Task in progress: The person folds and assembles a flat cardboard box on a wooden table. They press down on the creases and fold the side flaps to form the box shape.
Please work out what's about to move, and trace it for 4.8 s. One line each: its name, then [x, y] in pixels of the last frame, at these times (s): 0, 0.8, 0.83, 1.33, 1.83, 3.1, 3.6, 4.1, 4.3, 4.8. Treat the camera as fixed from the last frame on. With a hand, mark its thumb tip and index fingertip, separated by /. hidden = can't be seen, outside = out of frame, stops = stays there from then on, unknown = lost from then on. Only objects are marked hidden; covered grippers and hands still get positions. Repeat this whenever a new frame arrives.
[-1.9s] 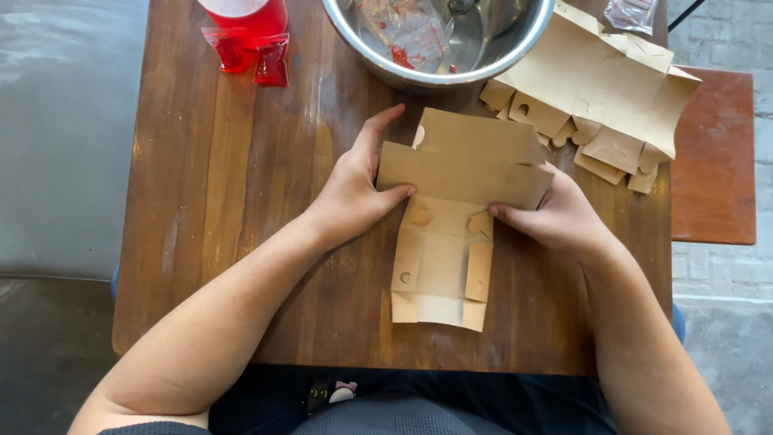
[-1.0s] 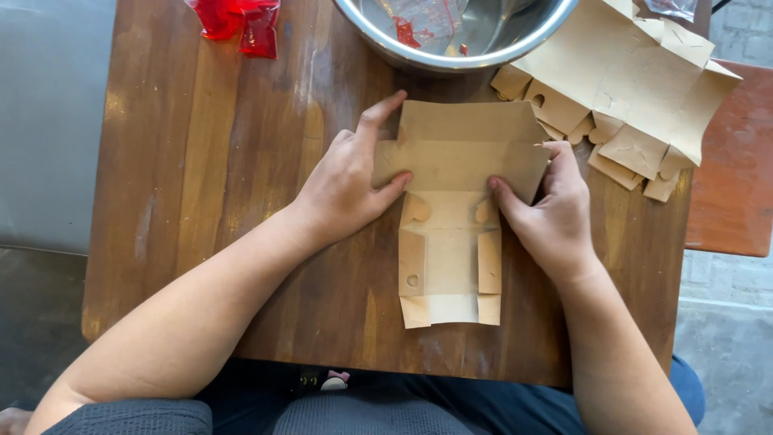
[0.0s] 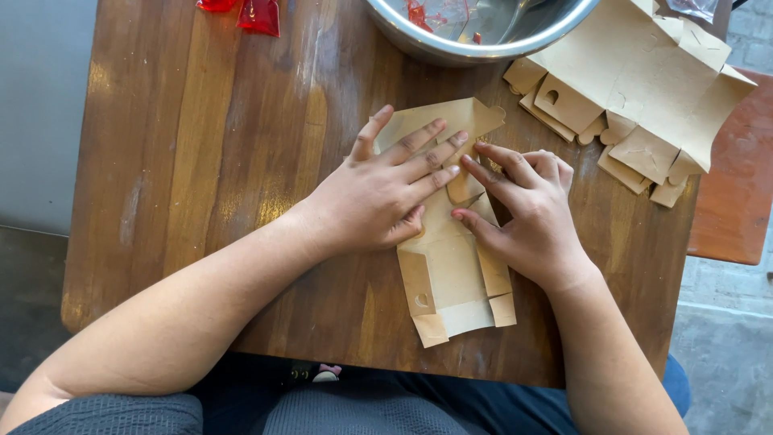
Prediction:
brown cardboard box blank: [437, 222] [437, 214] [437, 213] [435, 214] [439, 222] [444, 228] [438, 226] [455, 260] [451, 231] [436, 215]
left hand: [427, 209]/[460, 165] [426, 210]/[459, 173] [426, 210]/[459, 173] [425, 210]/[460, 172] [421, 195]/[435, 158] unknown
right hand: [452, 210]/[463, 165] [481, 221]/[484, 188] [481, 221]/[484, 188] [477, 220]/[478, 173] [475, 182]/[475, 150] [474, 201]/[485, 166] [477, 211]/[484, 184] [474, 198]/[485, 162] [477, 194]/[486, 150] [471, 213]/[482, 179]

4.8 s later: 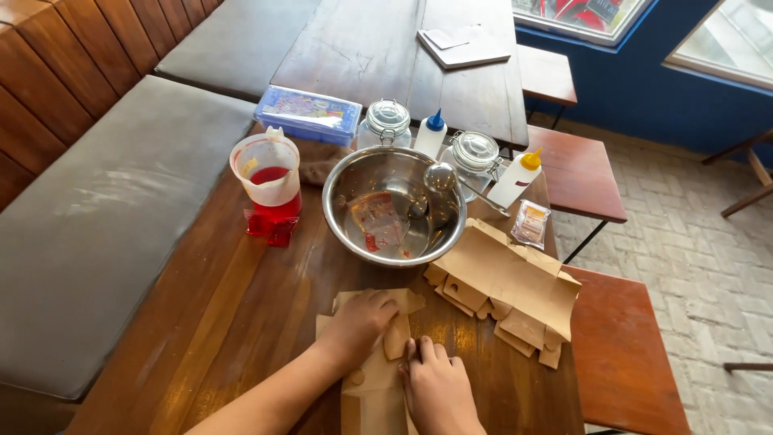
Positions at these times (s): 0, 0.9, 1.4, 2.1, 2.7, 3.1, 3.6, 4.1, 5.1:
right hand: [404, 368]/[412, 342] [401, 341]/[404, 325] [400, 360]/[407, 341] [401, 367]/[410, 338] [402, 366]/[408, 344] [396, 358]/[404, 327] [402, 374]/[403, 346] [398, 359]/[402, 326] [395, 346]/[400, 317]

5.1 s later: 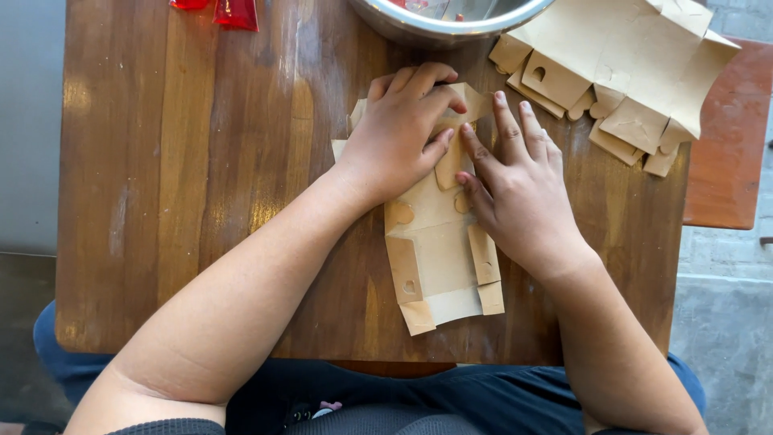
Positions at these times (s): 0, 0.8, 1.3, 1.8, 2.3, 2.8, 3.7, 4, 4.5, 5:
right hand: [461, 173]/[465, 128] [464, 136]/[495, 119] [466, 167]/[497, 134] [466, 144]/[502, 119] [469, 135]/[501, 114] [472, 171]/[499, 138] [468, 133]/[502, 106] [467, 167]/[498, 124] [466, 137]/[504, 112] [468, 139]/[506, 110]

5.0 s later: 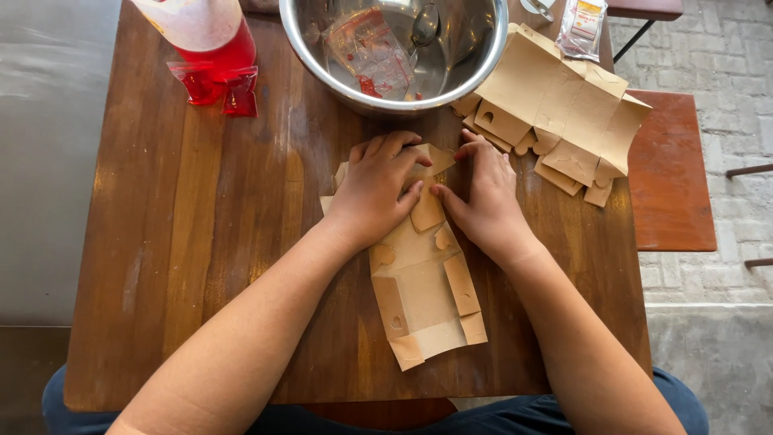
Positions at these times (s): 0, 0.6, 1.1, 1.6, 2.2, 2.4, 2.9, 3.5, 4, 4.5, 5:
right hand: [433, 187]/[461, 162] [434, 200]/[466, 162] [429, 178]/[461, 153] [440, 214]/[464, 174] [431, 176]/[457, 153] [435, 180]/[456, 155] [441, 210]/[458, 181] [431, 182]/[459, 156] [435, 196]/[459, 167] [434, 188]/[461, 161] [433, 189]/[459, 152]

